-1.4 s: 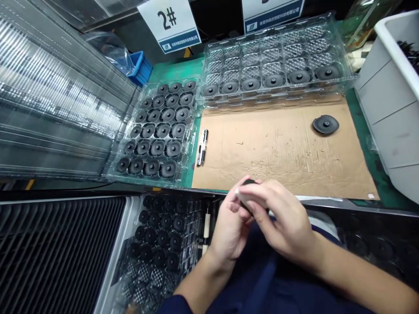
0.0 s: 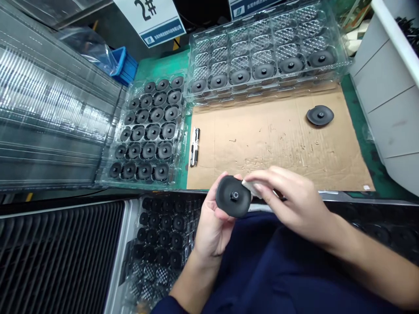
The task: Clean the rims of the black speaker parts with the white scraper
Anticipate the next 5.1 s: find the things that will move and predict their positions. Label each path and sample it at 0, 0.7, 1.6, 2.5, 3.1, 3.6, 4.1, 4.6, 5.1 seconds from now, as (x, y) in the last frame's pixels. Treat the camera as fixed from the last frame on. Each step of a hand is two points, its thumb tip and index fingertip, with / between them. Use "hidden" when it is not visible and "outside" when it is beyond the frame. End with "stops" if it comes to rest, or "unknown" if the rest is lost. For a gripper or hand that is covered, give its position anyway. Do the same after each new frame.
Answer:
black oval speaker part: (234, 196) (233, 192) (240, 217) (235, 223) (226, 197) (231, 199) (234, 198) (234, 205) (242, 200)
white wedge scraper: (251, 188) (268, 171) hidden hidden (256, 176) (228, 185) (244, 208) (270, 181) (256, 192)
left hand: (226, 212)/(226, 177) (226, 207)/(227, 175) (228, 205)/(239, 184) (229, 205)/(244, 193) (209, 203)/(225, 177) (229, 199)/(229, 173) (225, 206)/(230, 178) (214, 211)/(236, 183) (240, 209)/(237, 179)
right hand: (259, 209)/(242, 200) (268, 176)/(261, 167) (241, 209)/(225, 208) (241, 202)/(227, 202) (258, 179)/(247, 175) (248, 195)/(235, 177) (252, 213)/(236, 206) (271, 181)/(262, 174) (274, 200)/(258, 187)

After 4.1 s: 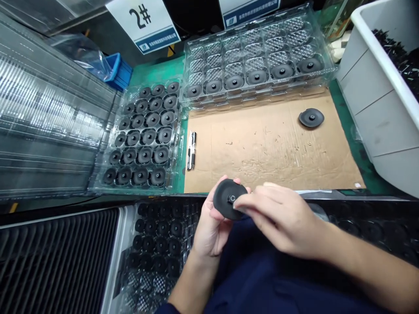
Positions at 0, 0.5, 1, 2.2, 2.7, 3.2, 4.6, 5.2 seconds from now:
black oval speaker part: (230, 199) (231, 206) (238, 201) (233, 197) (231, 198) (228, 189) (234, 202) (228, 193)
white wedge scraper: (240, 208) (266, 181) (251, 192) (227, 178) (245, 200) (214, 205) hidden (257, 195)
left hand: (222, 207)/(226, 180) (212, 213)/(232, 184) (237, 210)/(233, 181) (230, 194)/(228, 173) (229, 216)/(225, 177) (226, 201)/(235, 184) (219, 207)/(234, 182) (210, 199)/(225, 175)
right hand: (248, 213)/(233, 207) (266, 181)/(257, 175) (269, 199)/(253, 187) (246, 187)/(233, 173) (250, 203)/(236, 197) (230, 202)/(217, 205) (239, 184)/(224, 184) (256, 192)/(248, 190)

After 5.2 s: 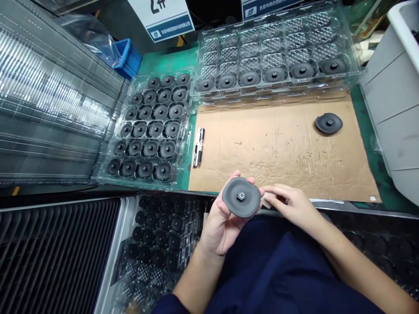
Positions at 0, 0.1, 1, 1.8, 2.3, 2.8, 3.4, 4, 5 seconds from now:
black oval speaker part: (242, 197) (242, 197) (251, 205) (241, 203) (246, 200) (240, 203) (236, 202) (227, 200) (241, 201)
white wedge scraper: (267, 200) (269, 193) hidden (264, 175) (264, 175) (246, 223) (259, 225) (258, 227) (230, 222)
left hand: (224, 202)/(238, 177) (225, 202)/(239, 177) (238, 209)/(243, 181) (223, 208)/(242, 181) (236, 210)/(247, 179) (243, 224)/(233, 180) (238, 224)/(225, 182) (228, 221)/(219, 181) (241, 213)/(237, 179)
right hand: (266, 196)/(258, 193) (270, 190)/(262, 184) (268, 204)/(252, 196) (267, 173)/(260, 170) (267, 172)/(260, 169) (253, 234)/(235, 223) (274, 234)/(253, 224) (263, 221)/(249, 222) (253, 234)/(232, 218)

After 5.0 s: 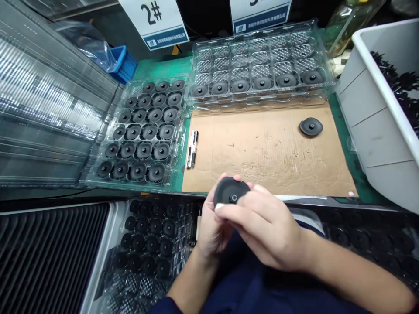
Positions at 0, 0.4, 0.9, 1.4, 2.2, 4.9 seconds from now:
black oval speaker part: (231, 194) (228, 194) (236, 189) (239, 202) (244, 206) hidden
white wedge scraper: (220, 209) (267, 173) (264, 169) stops
left hand: (231, 203)/(228, 174) (216, 208)/(222, 176) (242, 200)/(214, 169) (252, 218)/(217, 170) (254, 234)/(225, 168) unknown
right hand: (241, 220)/(222, 207) (270, 170)/(259, 161) (268, 185)/(259, 178) (256, 206)/(247, 191) (259, 216)/(260, 209) unknown

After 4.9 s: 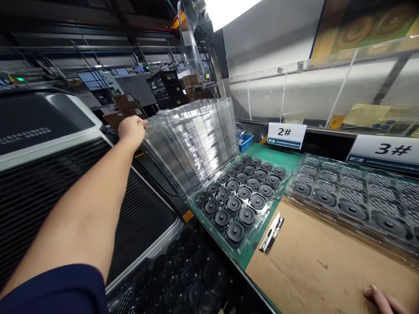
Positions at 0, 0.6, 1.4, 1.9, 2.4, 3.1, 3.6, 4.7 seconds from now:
clear plastic tray: (189, 108) (189, 105) (406, 270) (328, 269) (255, 204) (236, 187) (234, 185) (230, 179)
left hand: (147, 122)/(143, 122) (182, 130)/(168, 132) (257, 231)/(258, 228) (220, 207)/(221, 211) (217, 179)/(220, 169) (243, 243)/(252, 231) (247, 247)/(254, 233) unknown

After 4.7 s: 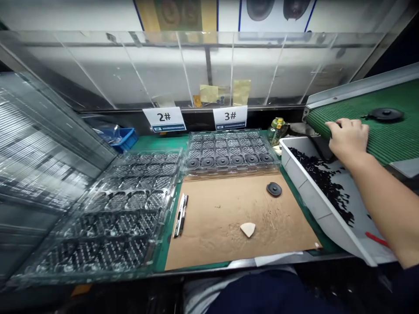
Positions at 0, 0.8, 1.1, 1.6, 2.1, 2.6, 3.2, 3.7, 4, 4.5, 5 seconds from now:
white wedge scraper: (248, 229) (248, 229) (248, 229) (248, 229) (248, 229) (252, 233) (242, 226) (230, 226) (229, 234) (234, 211) (229, 226)
black oval speaker part: hidden (268, 223) (272, 224) (274, 232) (238, 238) (221, 224) stops
right hand: (333, 131)/(326, 125) (265, 227)/(263, 211) (269, 227)/(270, 210) (270, 240)/(270, 216) (239, 258)/(236, 220) (249, 241)/(243, 228) (240, 223)/(236, 218) (232, 224)/(229, 225) (231, 224)/(228, 225) (231, 213)/(229, 214) (230, 221)/(226, 222)

